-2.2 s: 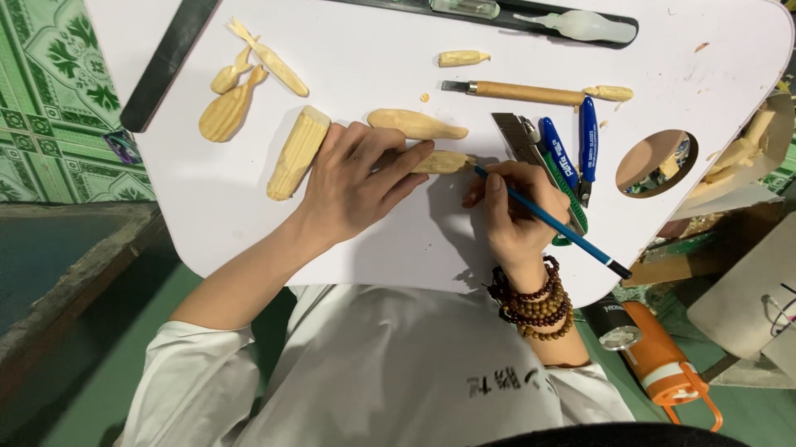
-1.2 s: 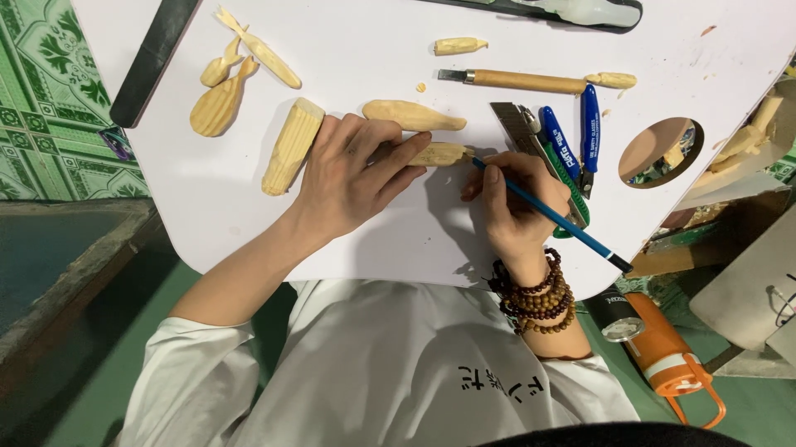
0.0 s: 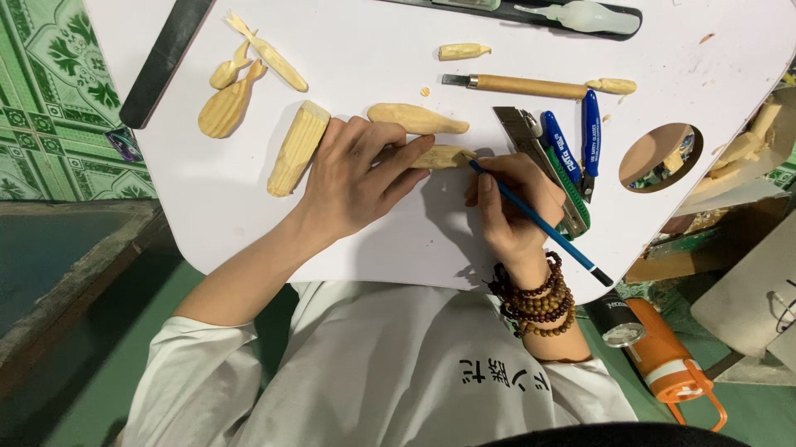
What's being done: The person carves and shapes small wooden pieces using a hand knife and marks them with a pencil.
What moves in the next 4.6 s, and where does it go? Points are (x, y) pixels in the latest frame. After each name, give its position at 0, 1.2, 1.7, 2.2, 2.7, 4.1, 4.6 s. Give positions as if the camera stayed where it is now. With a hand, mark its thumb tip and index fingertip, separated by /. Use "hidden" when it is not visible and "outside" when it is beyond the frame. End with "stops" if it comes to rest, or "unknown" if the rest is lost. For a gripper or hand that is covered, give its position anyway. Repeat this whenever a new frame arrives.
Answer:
blue pencil: (540, 221) (481, 228) (453, 224) stops
green utility knife: (552, 169) (552, 169) (552, 169) (571, 194) (540, 204) (713, 187) (717, 203)
oval flat wooden piece: (417, 119) (424, 126) (391, 89) (391, 89) (391, 89) hidden hidden
tapered wooden piece with narrow tip: (434, 156) (424, 142) (423, 136) (423, 136) (423, 136) hidden hidden
thick wooden block: (297, 149) (297, 149) (297, 149) (296, 152) hidden (259, 208) (259, 208)
left hand: (424, 161)/(426, 142) (411, 155)/(416, 127) (326, 179)/(264, 115) (312, 181)/(282, 144) (356, 171)/(345, 129) unknown
right hand: (486, 170)/(481, 165) (497, 188)/(486, 164) (532, 205)/(575, 178) (548, 223)/(590, 206) (524, 227)/(543, 206) (664, 244)/(765, 167) (701, 268)/(778, 169)

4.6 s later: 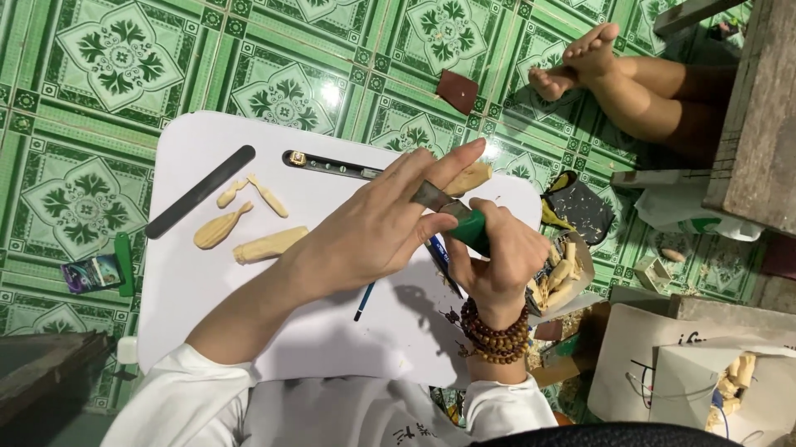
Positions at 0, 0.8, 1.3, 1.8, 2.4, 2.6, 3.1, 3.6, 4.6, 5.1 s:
green utility knife: (463, 221) (524, 217) (504, 225) (505, 217) (497, 186) (491, 186) (495, 182) (496, 192) (489, 188) (541, 189)
oval flat wooden piece: (458, 184) (452, 183) (447, 203) (469, 181) (462, 148) (462, 140) (460, 137) (460, 132) (457, 133) (435, 139)
left hand: (456, 219)/(474, 144) (477, 208)/(489, 170) (455, 226)/(481, 191) (464, 205)/(497, 128) (437, 187)/(476, 83) (455, 207)/(469, 80) (464, 184)/(473, 98) (470, 195)/(472, 90) (475, 193)/(470, 91) (447, 166)/(458, 102)
right hand: (454, 232)/(472, 206) (496, 222)/(501, 193) (510, 247)/(460, 205) (497, 246)/(467, 199) (474, 204)/(493, 149) (471, 205)/(489, 148) (486, 199)/(519, 141) (472, 212)/(496, 151) (475, 200)/(511, 149) (520, 203)/(541, 150)

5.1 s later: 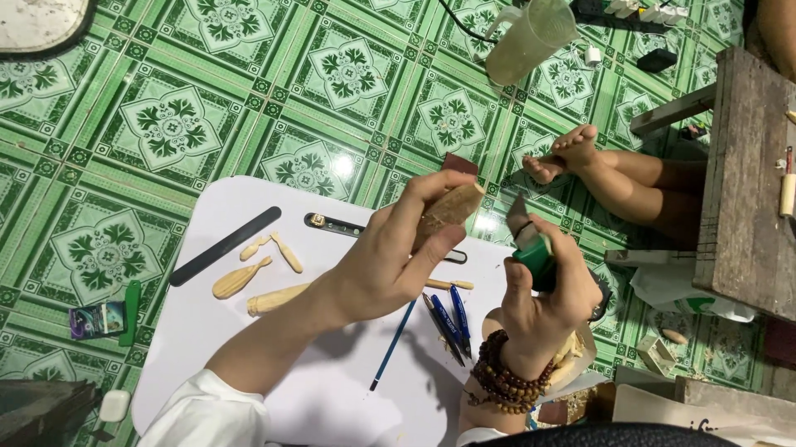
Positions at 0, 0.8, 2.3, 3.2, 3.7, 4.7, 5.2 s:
green utility knife: (535, 255) (508, 249) (508, 256) (518, 252) (495, 260) (472, 262) (487, 250)
oval flat wooden piece: (448, 210) (341, 247) (319, 259) stops
tapered wooden piece with narrow tip: hidden (355, 299) (487, 219) (453, 216) (442, 232) (409, 189) (415, 222)
left hand: (457, 232)/(467, 183) (351, 251)/(342, 247) (487, 257)/(508, 211) (460, 236)/(463, 210) (476, 271)/(462, 231) (465, 256)/(418, 215) (478, 258)/(394, 241)
right hand: (518, 266)/(535, 224) (488, 257)/(507, 228) (494, 272)/(515, 234) (500, 267)/(519, 223) (479, 274)/(500, 230) (457, 271)/(475, 229) (493, 272)/(488, 237)

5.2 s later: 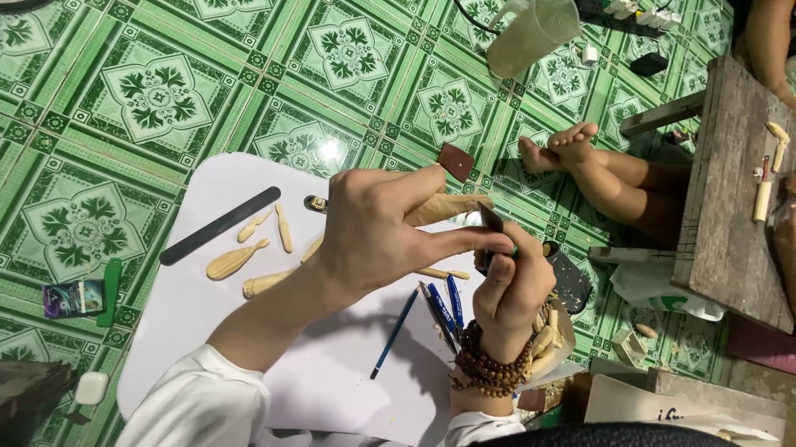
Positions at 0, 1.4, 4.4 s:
green utility knife: (500, 241) (485, 250) (453, 384)
tapered wooden piece with narrow tip: (443, 207) (462, 215) outside
left hand: (503, 247)/(416, 226) (512, 244)/(453, 235) outside
right hand: (508, 262)/(500, 227) (497, 252)/(479, 239) (503, 414)/(510, 409)

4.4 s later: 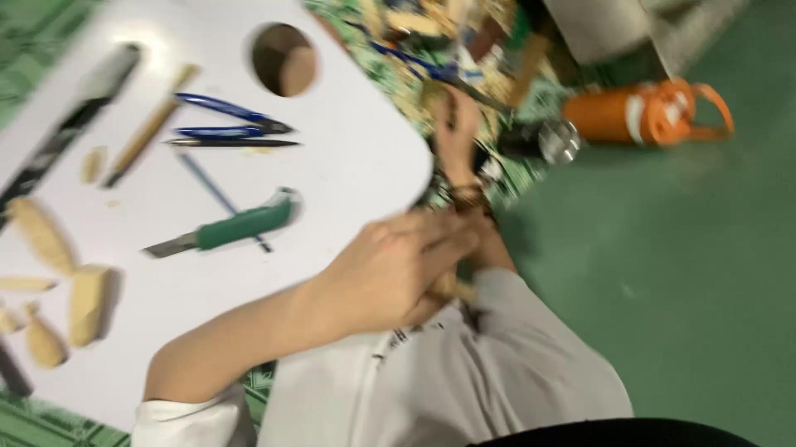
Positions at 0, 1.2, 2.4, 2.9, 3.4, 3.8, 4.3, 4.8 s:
green utility knife: (230, 228) outside outside outside outside outside outside outside
tapered wooden piece with narrow tip: (450, 286) outside outside outside outside outside outside outside
left hand: (450, 289)/(479, 233) outside outside outside outside outside outside outside
right hand: (446, 103)/(450, 89) (103, 166)/(77, 112) outside outside outside outside outside outside

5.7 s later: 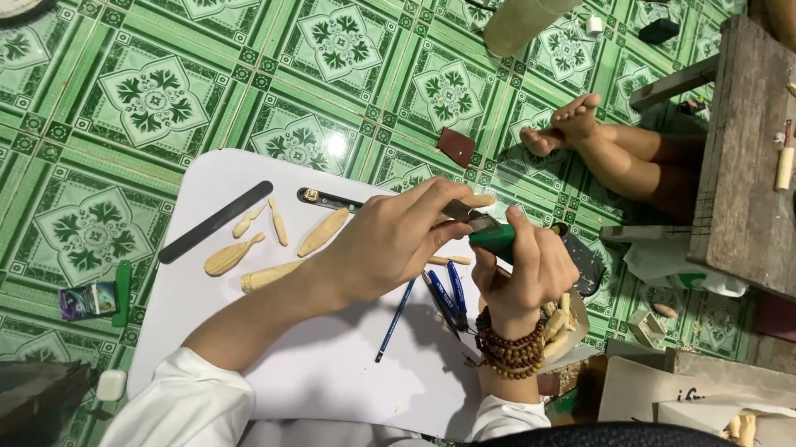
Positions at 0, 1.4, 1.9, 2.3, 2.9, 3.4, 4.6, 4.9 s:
green utility knife: (493, 236) (531, 230) (501, 251) (501, 251) (532, 245) (510, 253) (512, 254) (504, 250)
tapered wooden piece with narrow tip: (463, 204) (456, 239) (455, 223) (452, 223) (456, 223) (471, 220) (453, 223) (458, 225)
left hand: (464, 230)/(474, 201) (474, 250)/(477, 245) (479, 247)/(476, 227) (478, 247)/(472, 226) (476, 235)/(473, 232) (482, 253)/(498, 198) (459, 230)/(469, 215) (476, 254)/(484, 216)
right hand: (483, 252)/(512, 210) (510, 251)/(532, 206) (478, 266)/(495, 226) (478, 267)/(503, 224) (520, 260)/(533, 217) (487, 268)/(513, 221) (500, 270)/(519, 220) (490, 267)/(519, 220)

